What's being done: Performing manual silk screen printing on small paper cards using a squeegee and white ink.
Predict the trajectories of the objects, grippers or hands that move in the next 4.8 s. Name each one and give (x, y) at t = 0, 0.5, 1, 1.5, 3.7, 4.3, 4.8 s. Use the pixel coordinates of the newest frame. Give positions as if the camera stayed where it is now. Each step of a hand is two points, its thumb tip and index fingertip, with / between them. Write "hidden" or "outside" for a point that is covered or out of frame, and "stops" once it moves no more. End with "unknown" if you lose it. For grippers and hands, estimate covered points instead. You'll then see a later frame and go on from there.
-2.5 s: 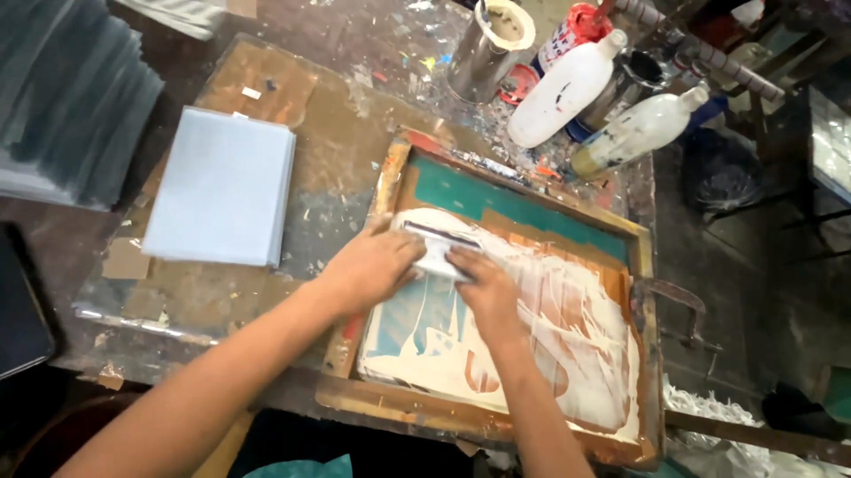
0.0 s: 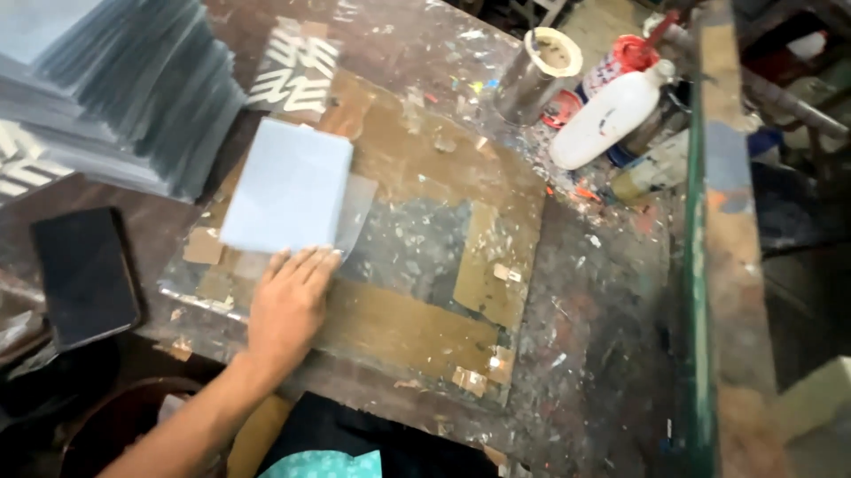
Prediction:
wooden silk screen frame: hidden hidden hidden (536, 316) hidden hidden (689, 290)
squeegee: hidden hidden hidden (465, 357) hidden hidden (805, 445)
clear plastic sheet: (326, 228) (482, 262) (293, 50) stops
clear plastic sheet: hidden hidden hidden hidden (322, 248) (466, 284) (467, 301)
left hand: (328, 287)/(337, 253) (516, 366)/(509, 302) (477, 384)/(478, 317) (416, 306)/(408, 279) (326, 292)/(337, 261) (498, 408)/(499, 333) (487, 413)/(497, 354)

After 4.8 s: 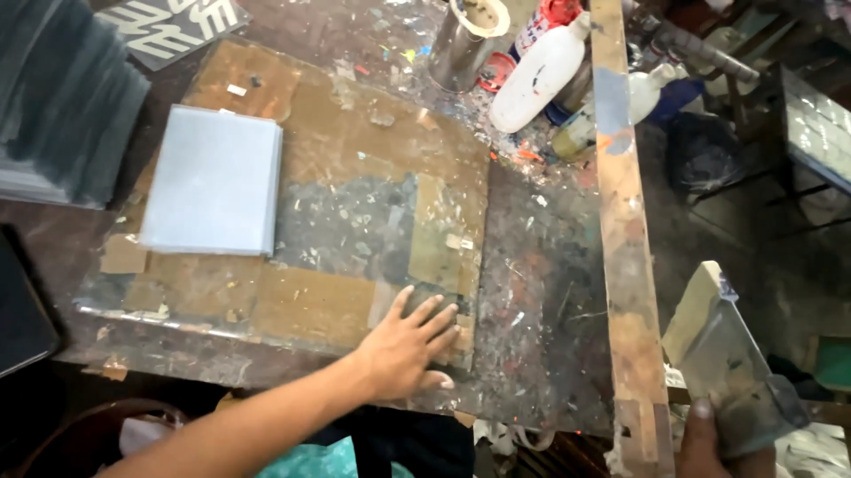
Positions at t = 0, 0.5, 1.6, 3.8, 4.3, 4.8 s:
wooden silk screen frame: (625, 239) (618, 257) (489, 268) (667, 193) (664, 215) (661, 236)
squeegee: (729, 361) (707, 360) (409, 309) (760, 342) (759, 351) (759, 360)
clear plastic sheet: (420, 276) (421, 283) hidden (319, 85) (197, 25) (197, 25)
clear plastic sheet: hidden hidden hidden hidden (395, 253) (426, 273)
left hand: (450, 381)/(455, 323) (450, 419)/(454, 347) (369, 339)/(385, 310) (288, 180)/(263, 164) (416, 342)/(423, 292) (467, 396)/(460, 323)
right hand: (709, 410)/(746, 391) (676, 415)/(698, 389) (437, 345)/(422, 310) (648, 379)/(658, 365) unknown

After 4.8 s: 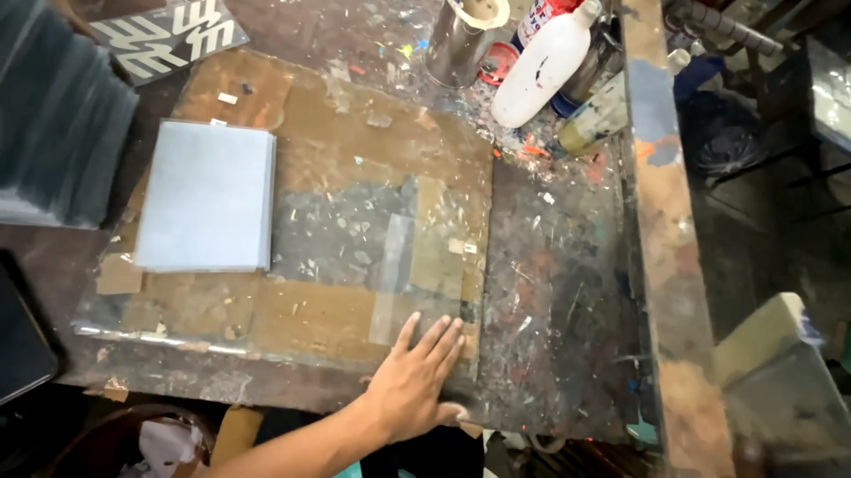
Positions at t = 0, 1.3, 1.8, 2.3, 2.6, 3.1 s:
wooden silk screen frame: (672, 239) (460, 286) (485, 292) (486, 278) stops
squeegee: (778, 378) (512, 296) (440, 337) (407, 304) (390, 391) (406, 317)
left hand: (463, 413)/(456, 336) (310, 315)/(308, 291) (362, 308)/(356, 278) (386, 342)/(387, 308) (365, 435)/(358, 372) (375, 334)/(371, 287)
right hand: (765, 449)/(775, 431) (529, 318)/(534, 295) (475, 372)/(464, 341) (430, 347)/(417, 311) (423, 425)/(404, 388) (444, 347)/(428, 321)

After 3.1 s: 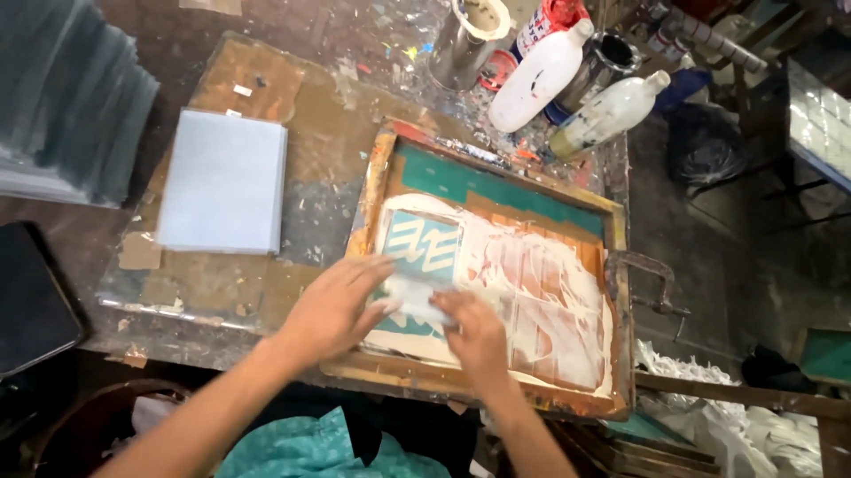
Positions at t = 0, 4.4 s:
left hand: (390, 307)/(389, 265) outside

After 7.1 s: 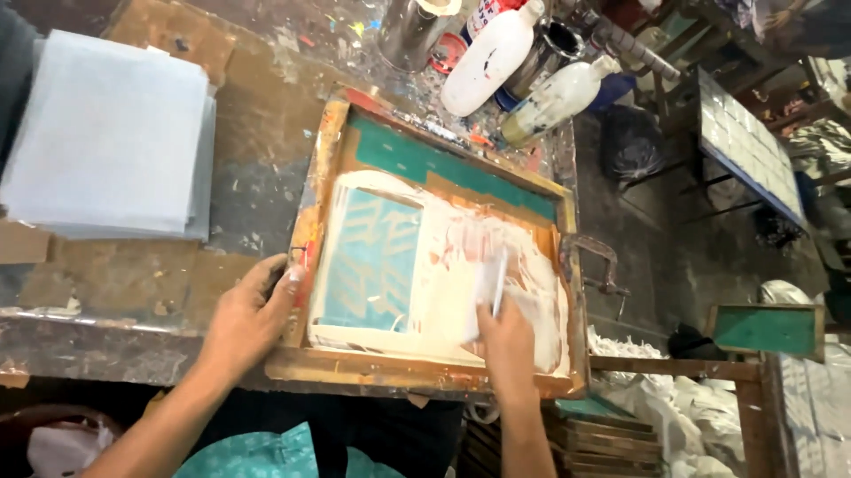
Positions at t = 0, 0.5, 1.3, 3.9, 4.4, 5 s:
wooden silk screen frame: (436, 250) (453, 248) (447, 234) hidden hidden (465, 227)
squeegee: (492, 285) (450, 329) (365, 346) hidden hidden (534, 304)
clear plastic sheet: hidden hidden hidden (194, 188) (381, 194) hidden
left hand: (294, 273)/(289, 259) (318, 278)/(300, 247) (339, 393)/(338, 350) (197, 254)/(194, 195) (433, 293)/(417, 235) (352, 275)/(346, 221)
right hand: (490, 301)/(495, 295) (481, 355)/(473, 326) (399, 380)/(380, 346) unknown

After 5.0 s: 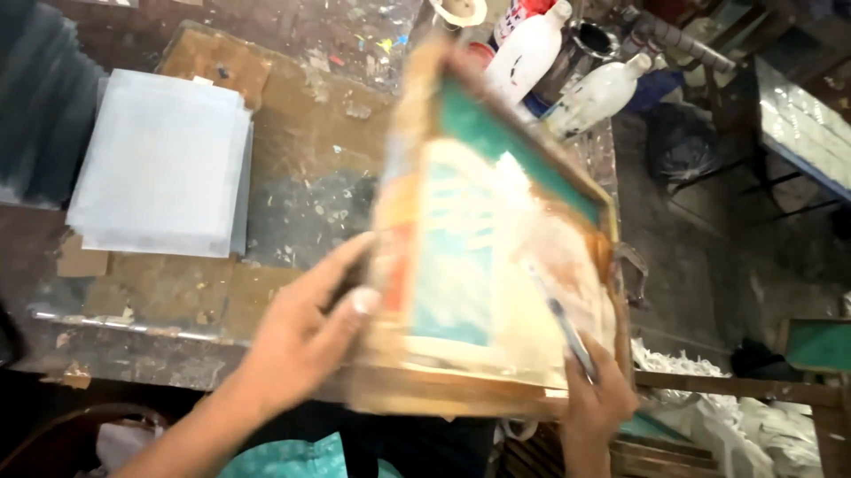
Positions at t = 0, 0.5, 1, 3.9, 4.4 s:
wooden silk screen frame: (492, 246) (468, 273) (478, 258) hidden hidden
squeegee: (565, 325) (440, 334) (399, 286) hidden hidden
clear plastic sheet: hidden hidden hidden (246, 186) (405, 235)
left hand: (377, 294)/(373, 241) (344, 291)/(329, 263) (362, 316)/(377, 285) (258, 256)/(270, 224) (454, 331)/(440, 269)
right hand: (571, 352)/(584, 332) (472, 363)/(462, 334) (426, 323)/(410, 292) unknown

